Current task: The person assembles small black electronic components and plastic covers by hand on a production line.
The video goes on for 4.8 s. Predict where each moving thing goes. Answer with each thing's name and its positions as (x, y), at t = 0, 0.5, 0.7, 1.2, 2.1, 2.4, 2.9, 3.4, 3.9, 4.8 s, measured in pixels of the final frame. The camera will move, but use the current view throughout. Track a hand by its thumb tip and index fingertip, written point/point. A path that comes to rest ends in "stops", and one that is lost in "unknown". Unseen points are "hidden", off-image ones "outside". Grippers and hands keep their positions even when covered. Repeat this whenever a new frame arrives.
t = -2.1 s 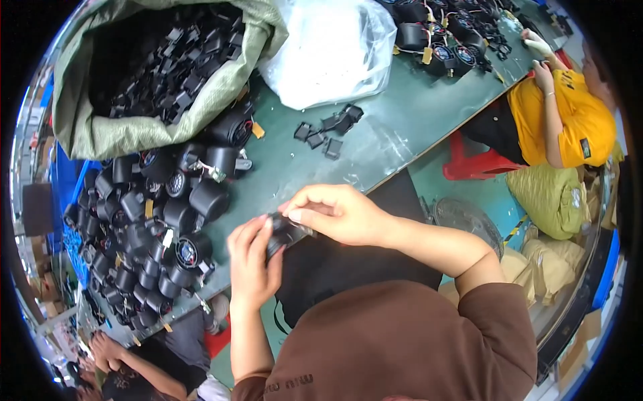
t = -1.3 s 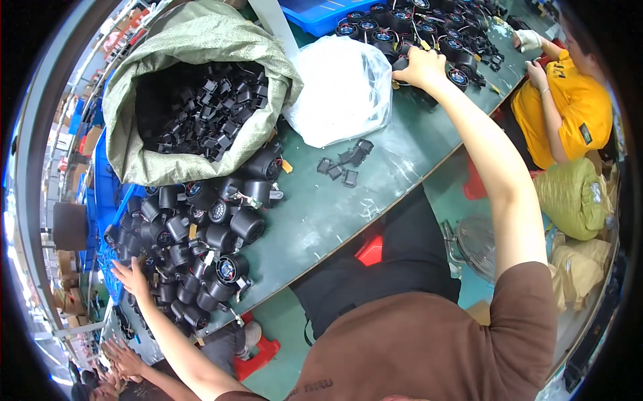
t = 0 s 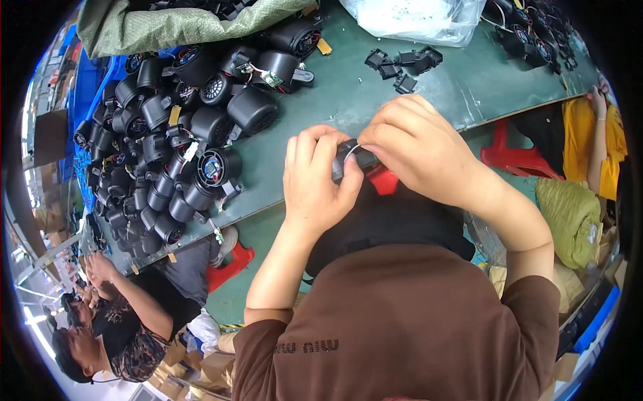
black cylindrical fan unit with wired circuit board: (347, 163) (337, 158) (347, 161) (341, 161) (357, 170) (355, 173) (347, 158) (347, 156) (348, 165) (360, 155)
small black plastic cover: (406, 84) (406, 84) (406, 84) (408, 89) (368, 132) (373, 128) (349, 139) (347, 140) (349, 145) (367, 143)
left hand: (352, 161)/(346, 139) (340, 153)/(340, 140) (354, 154)/(349, 142) (352, 154)/(346, 144) (349, 146)/(361, 140) (349, 144)/(359, 138) (343, 144)/(339, 124) (346, 151)/(345, 127) (366, 153)/(349, 130) (369, 154)/(360, 136)
right hand: (376, 147)/(373, 141) (358, 146)/(358, 142) (368, 146)/(362, 153) (419, 97)/(413, 78) (380, 141)/(371, 118) (380, 138)/(369, 107) (359, 154)/(350, 126) (356, 160)/(353, 129) (363, 160)/(358, 133) (409, 4)/outside

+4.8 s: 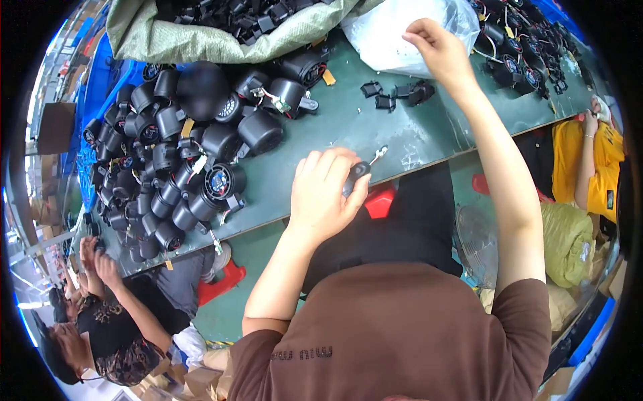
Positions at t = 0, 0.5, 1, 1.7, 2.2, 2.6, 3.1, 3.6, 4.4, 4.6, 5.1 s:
black cylindrical fan unit with wired circuit board: (353, 180) (353, 185) (351, 184) (355, 180) (138, 155) (109, 145) hidden hidden hidden hidden hidden
black cylindrical fan unit with wired circuit board: hidden hidden hidden hidden hidden hidden hidden (487, 47) (347, 183) (352, 188) (342, 170)
left hand: (361, 179)/(354, 163) (361, 183)/(353, 164) (361, 184)/(348, 160) (354, 200)/(355, 166) (150, 157)/(130, 144) (143, 136)/(124, 121) (182, 150)/(154, 131) (308, 160)/(310, 138) (352, 194)/(346, 158) (355, 192)/(350, 170) (346, 166)/(345, 155)
right hand: (404, 40)/(406, 35) (371, 174)/(363, 169) (364, 168)/(358, 167) (369, 169)/(358, 162) (480, 72)/(472, 65) unknown

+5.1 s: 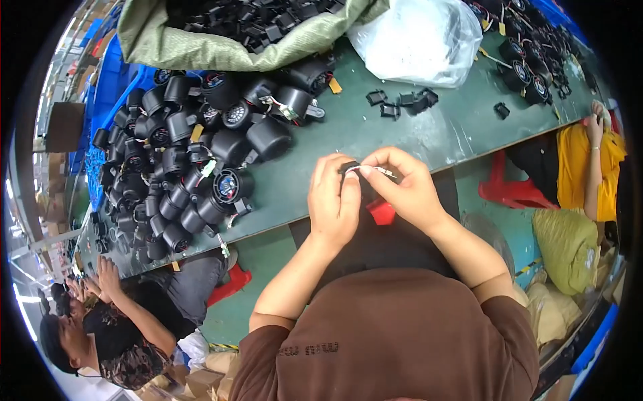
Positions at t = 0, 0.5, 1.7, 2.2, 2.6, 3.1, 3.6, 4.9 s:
black cylindrical fan unit with wired circuit board: (349, 178) (355, 193) (339, 200) (362, 194) (356, 180) (363, 180) (362, 186) (360, 176)
small black plastic cover: (390, 110) (390, 110) (367, 171) (381, 167) (367, 168) stops
left hand: (352, 175)/(352, 164) (364, 185)/(360, 177) (328, 171)/(339, 174) (350, 178)/(355, 173) (358, 166)/(356, 150) (364, 178)/(362, 154) (375, 179)/(366, 156) (370, 175)/(366, 160)
right hand: (367, 172)/(365, 167) (380, 176)/(379, 176) (370, 188)/(361, 166) (383, 182)/(373, 157) (375, 183)/(368, 156) (370, 184)/(370, 156) (375, 185)/(374, 163) (417, 51)/(419, 44)

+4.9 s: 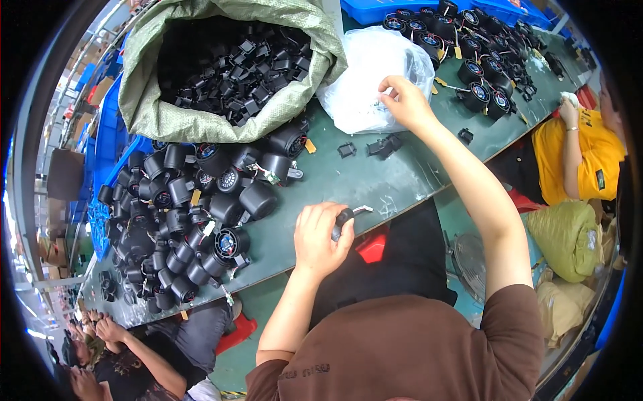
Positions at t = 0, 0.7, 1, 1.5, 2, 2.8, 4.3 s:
black cylindrical fan unit with wired circuit board: (341, 225) (363, 226) (345, 223) (346, 229) (348, 225) (138, 198) hidden
black cylindrical fan unit with wired circuit board: (476, 97) (476, 97) (476, 97) (476, 97) (476, 97) hidden (460, 118)
left hand: (349, 222)/(343, 210) (365, 229)/(358, 219) (352, 226)/(342, 210) (355, 227)/(343, 210) (359, 222)/(349, 214) (148, 193)/(129, 190) (331, 230)/(326, 209)
right hand: (380, 98)/(381, 91) (375, 222)/(373, 219) (363, 220)/(357, 215) (353, 221)/(350, 217) (363, 209)/(356, 209) (409, 184)/(403, 190) (447, 123)/(467, 101)

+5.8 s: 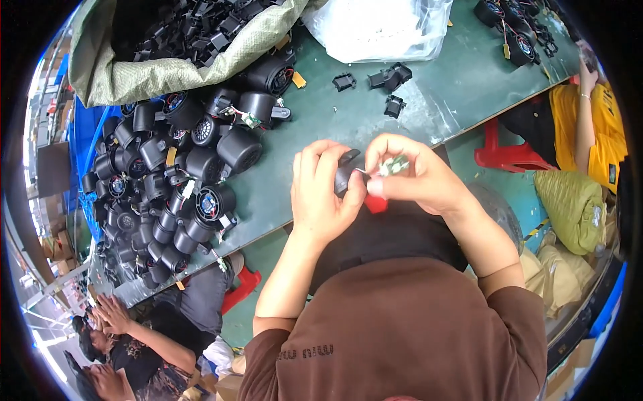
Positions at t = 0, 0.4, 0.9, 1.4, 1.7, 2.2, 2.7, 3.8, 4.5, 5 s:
black cylindrical fan unit with wired circuit board: (348, 174) (355, 177) (336, 176) (347, 175) (339, 182) (349, 204) (344, 194) (333, 176) (318, 181) (319, 173)
small black plastic cover: (394, 106) (394, 106) (394, 106) (394, 106) (394, 106) (368, 146) (378, 142) (341, 160) (330, 155) (330, 155)
left hand: (354, 175)/(345, 150) (359, 179)/(349, 155) (340, 167)/(337, 153) (354, 169)/(347, 155) (350, 171)/(344, 163) (346, 167)/(357, 166) (347, 170)/(350, 158) (342, 170)/(336, 149) (329, 161)/(327, 158) (332, 165)/(327, 156)
right hand: (371, 184)/(369, 171) (383, 153)/(384, 148) (364, 172)/(362, 166) (366, 161)/(362, 160) (396, 131)/(392, 123) (376, 160)/(364, 137) (384, 152)/(376, 129) (348, 177)/(345, 149) (351, 159)/(351, 151) (349, 162)/(349, 155)

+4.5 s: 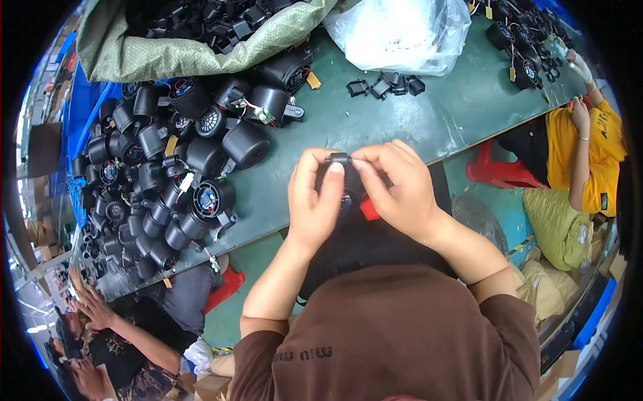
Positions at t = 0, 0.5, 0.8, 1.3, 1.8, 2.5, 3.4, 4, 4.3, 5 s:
black cylindrical fan unit with wired circuit board: (342, 184) (335, 176) (340, 171) (356, 180) (362, 182) (362, 184) (362, 174) (102, 123) (112, 105) hidden
small black plastic cover: (340, 159) (339, 159) (349, 158) (364, 170) hidden hidden hidden hidden hidden hidden
left hand: (337, 166)/(335, 162) (339, 170)/(334, 160) (352, 168)/(344, 154) (363, 179)/(359, 162) (370, 188)/(364, 167) (371, 185)/(361, 160) (375, 203)/(375, 169) (111, 119)/(94, 114) (126, 108)/(101, 103) (343, 174)/(347, 167)
right hand: (361, 165)/(362, 158) (358, 168)/(359, 161) (399, 58)/(397, 54) (414, 38)/(414, 34) (378, 177)/(368, 168) (371, 176)/(369, 167) (388, 164)/(378, 166) (397, 169)/(390, 173) (416, 172)/(408, 173) (501, 48)/(526, 36)

